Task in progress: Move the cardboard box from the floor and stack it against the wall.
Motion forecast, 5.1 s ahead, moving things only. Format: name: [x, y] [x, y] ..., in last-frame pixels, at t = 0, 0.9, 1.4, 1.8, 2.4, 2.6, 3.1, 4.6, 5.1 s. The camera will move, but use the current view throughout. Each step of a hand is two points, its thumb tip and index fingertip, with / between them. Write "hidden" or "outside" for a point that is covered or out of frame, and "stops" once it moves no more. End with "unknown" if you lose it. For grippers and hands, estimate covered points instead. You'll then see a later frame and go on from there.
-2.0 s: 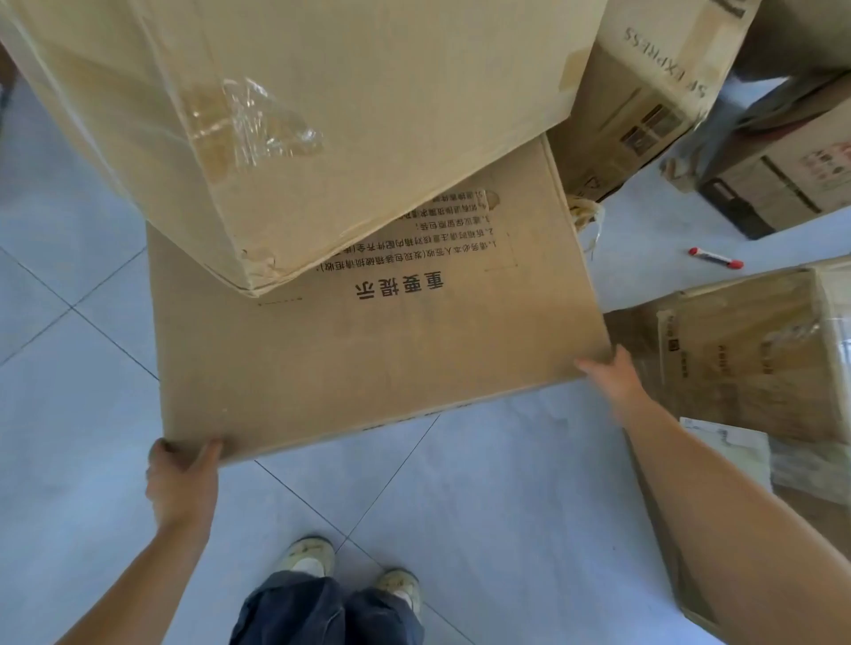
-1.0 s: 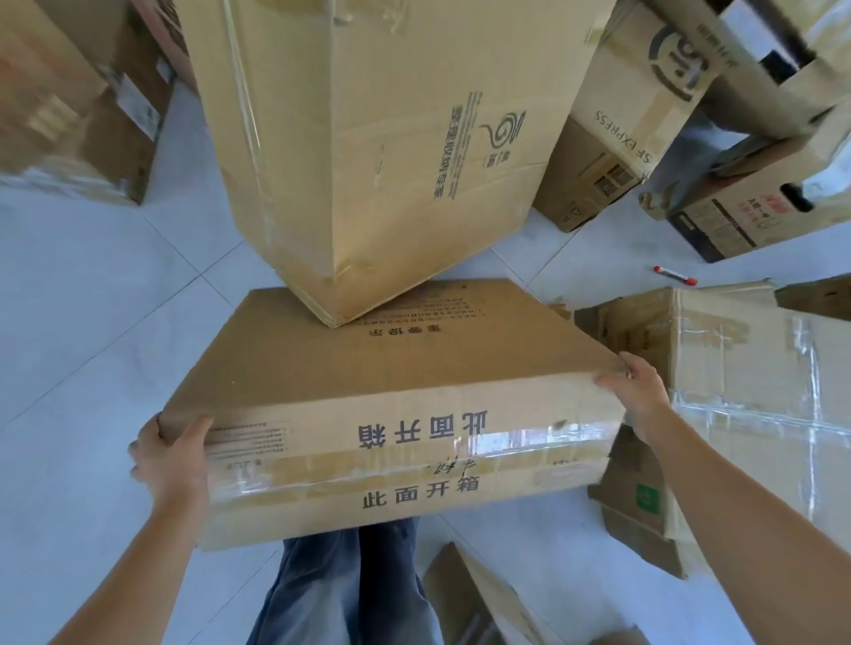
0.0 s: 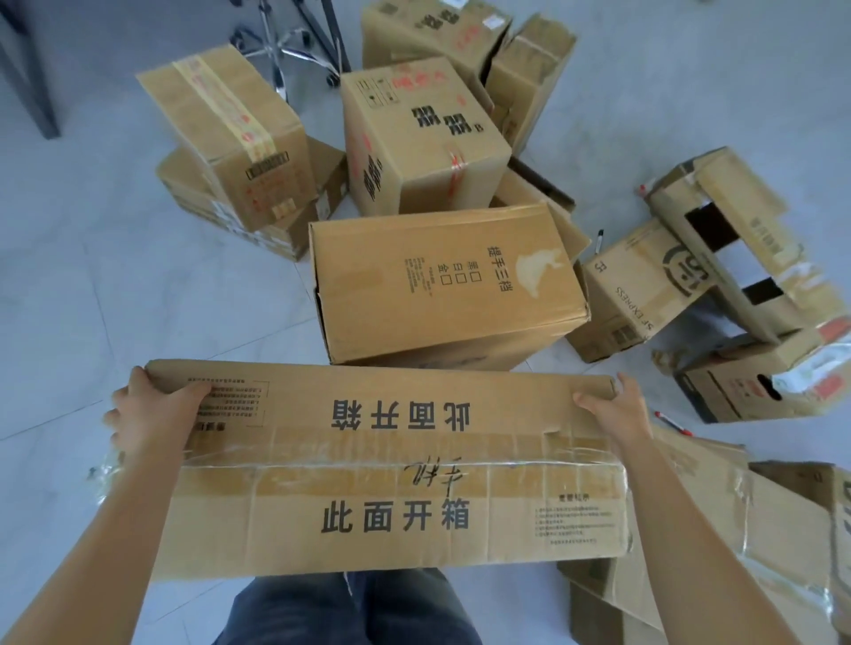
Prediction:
large taped cardboard box with handwriting: [386, 468] outside outside outside outside outside outside hidden hidden
left hand: [203, 382]/[154, 373] outside outside unknown
right hand: [573, 389]/[615, 369] [243, 128]/[312, 118] [44, 21]/[101, 6] outside outside outside outside unknown

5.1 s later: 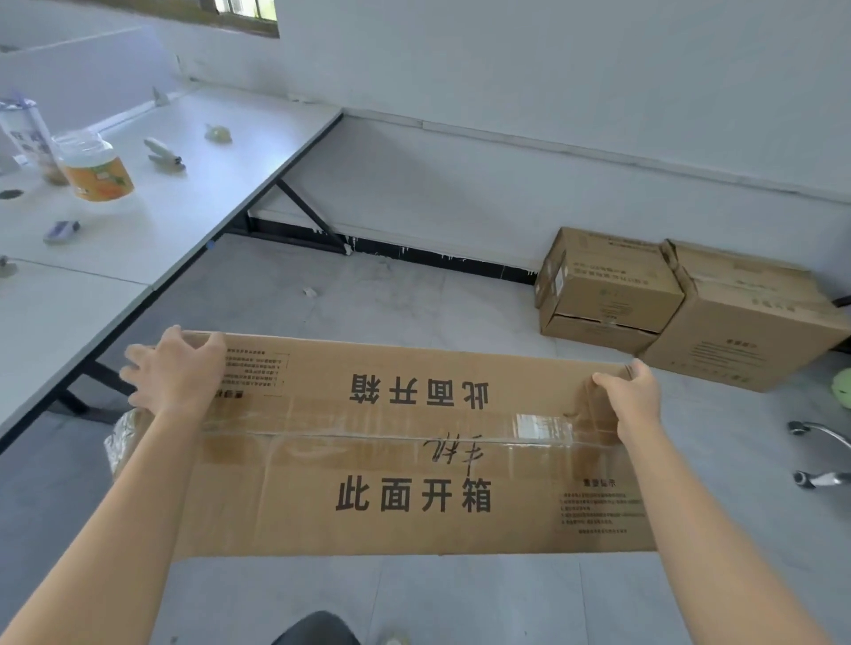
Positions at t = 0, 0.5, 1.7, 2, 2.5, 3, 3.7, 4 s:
large taped cardboard box with handwriting: [406, 448] [409, 304] [691, 210] [731, 202] [824, 205] outside [842, 168] [843, 170]
left hand: [210, 338]/[179, 334] [295, 217]/[274, 219] [615, 139]/[600, 133] [666, 134]/[650, 132] [759, 129]/[739, 130] [774, 118]/[749, 118] [754, 131]/[733, 132] [761, 136]/[741, 137]
right hand: [593, 370]/[630, 358] [575, 278]/[610, 272] outside outside outside outside outside outside

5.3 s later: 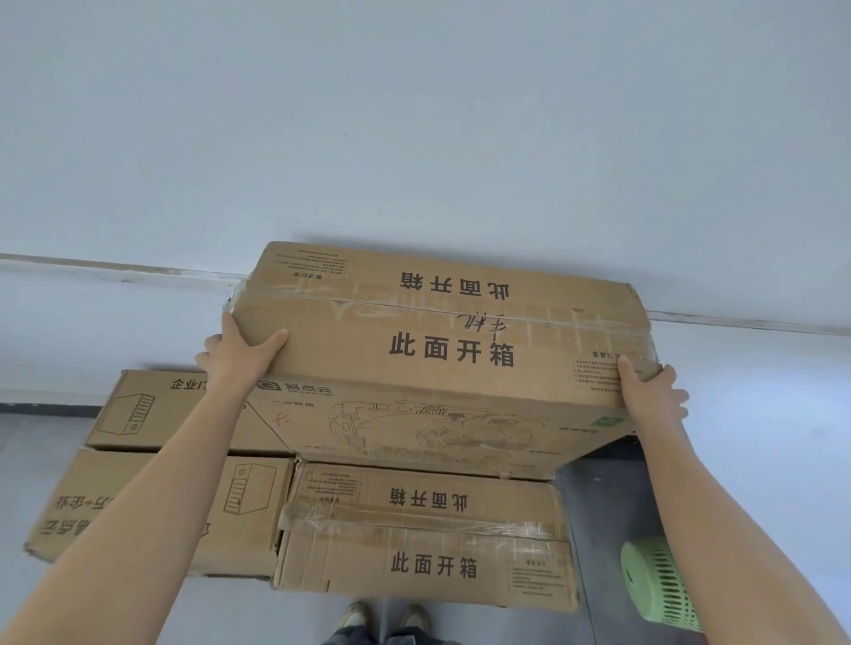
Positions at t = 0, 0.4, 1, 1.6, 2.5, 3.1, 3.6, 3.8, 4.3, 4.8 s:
large taped cardboard box with handwriting: [441, 356] [442, 368] [442, 401] [442, 401] hidden hidden hidden hidden hidden hidden
left hand: [283, 327]/[229, 312] [266, 355]/[213, 337] [205, 506]/[204, 497] outside unknown
right hand: [625, 355]/[667, 366] [597, 401]/[647, 391] [392, 451]/[405, 424] outside/[299, 611] outside unknown

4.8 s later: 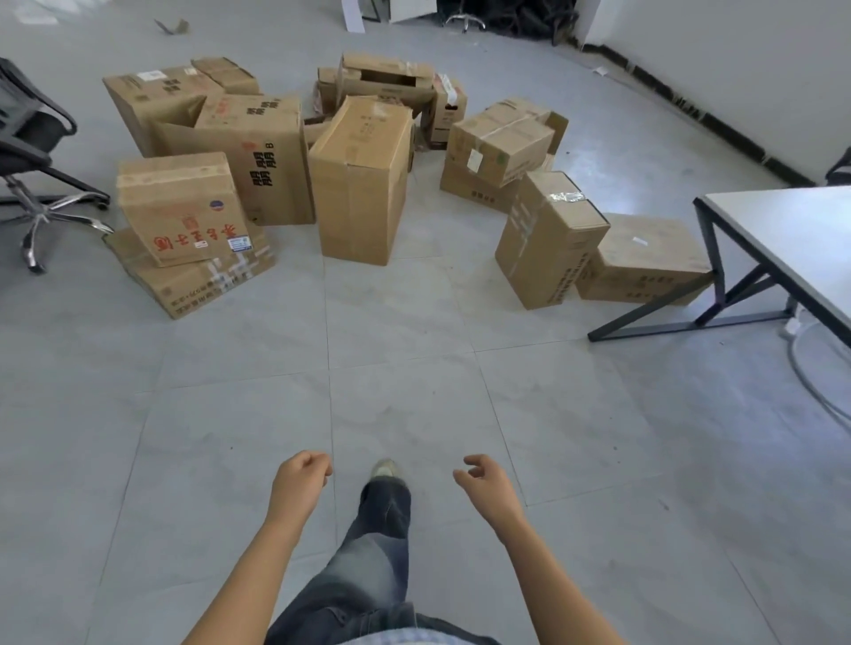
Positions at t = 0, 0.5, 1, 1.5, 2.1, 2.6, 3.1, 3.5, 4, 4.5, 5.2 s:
left hand: [325, 458]/[334, 469] [396, 266]/[403, 267] [460, 197]/[467, 199] [448, 166]/[453, 168] [454, 121]/[459, 117] [479, 92]/[484, 91] [489, 69]/[492, 69] [488, 69]/[491, 66] [482, 72]/[487, 71] [510, 88]/[513, 89] [505, 129]/[494, 136]
right hand: [455, 469]/[463, 457] [494, 303]/[500, 304] [535, 209]/[538, 213] [514, 171]/[515, 176] [503, 128]/[505, 135] [522, 100]/[523, 107] [529, 87]/[531, 95] [529, 82]/[532, 89] [530, 80]/[531, 86] [555, 89]/[554, 95] [548, 119]/[547, 122]

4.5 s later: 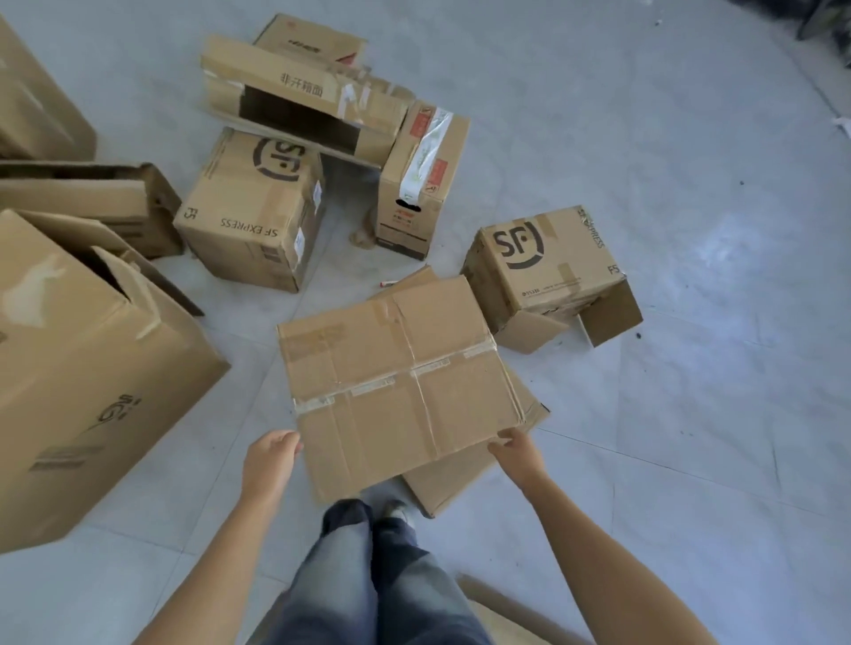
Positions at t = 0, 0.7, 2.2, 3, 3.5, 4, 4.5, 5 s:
cardboard box with computer tower drawing: [399, 386] [398, 386] [365, 470] outside outside outside outside hidden
left hand: [292, 436]/[300, 442] [326, 453]/[298, 449] [164, 484]/[119, 491] outside unknown
right hand: [490, 443]/[498, 433] [503, 421]/[516, 406] [480, 348]/[492, 311] outside outside unknown

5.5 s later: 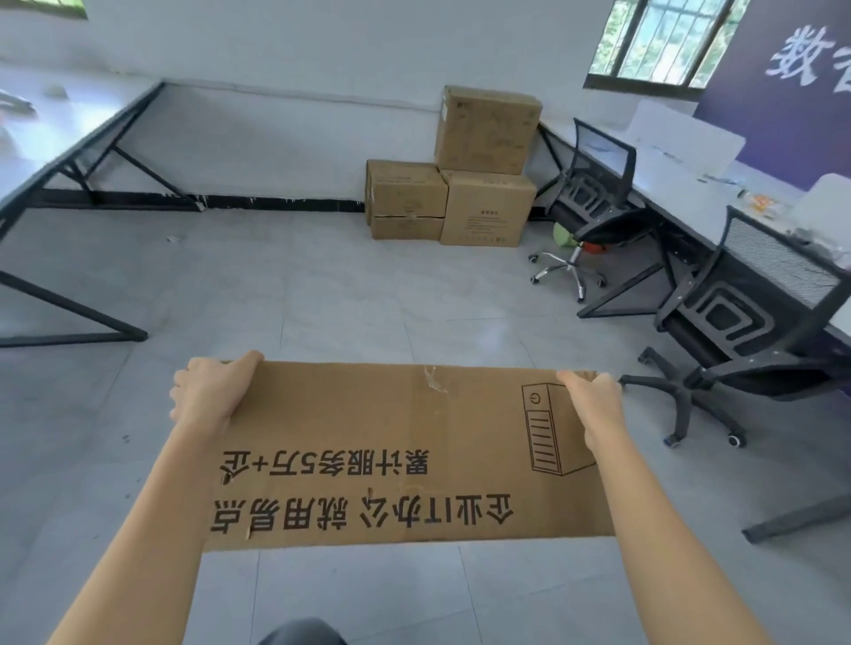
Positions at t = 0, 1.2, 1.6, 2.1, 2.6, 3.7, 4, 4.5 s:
cardboard box with computer tower drawing: [406, 452] [385, 227] [398, 197] [389, 158] [407, 140] [386, 99] [392, 96] [403, 101]
left hand: [252, 352]/[211, 369] [303, 180]/[282, 195] [326, 164]/[309, 177] [328, 127]/[314, 138] [357, 108]/[344, 116] [349, 75]/[337, 80] [353, 72]/[344, 80] [367, 78]/[368, 86]
right hand: [557, 369]/[582, 375] [451, 194]/[458, 205] [454, 167]/[461, 173] [437, 135]/[443, 140] [449, 126]/[453, 131] [425, 90]/[428, 93] [424, 88]/[424, 87] [429, 95]/[430, 98]

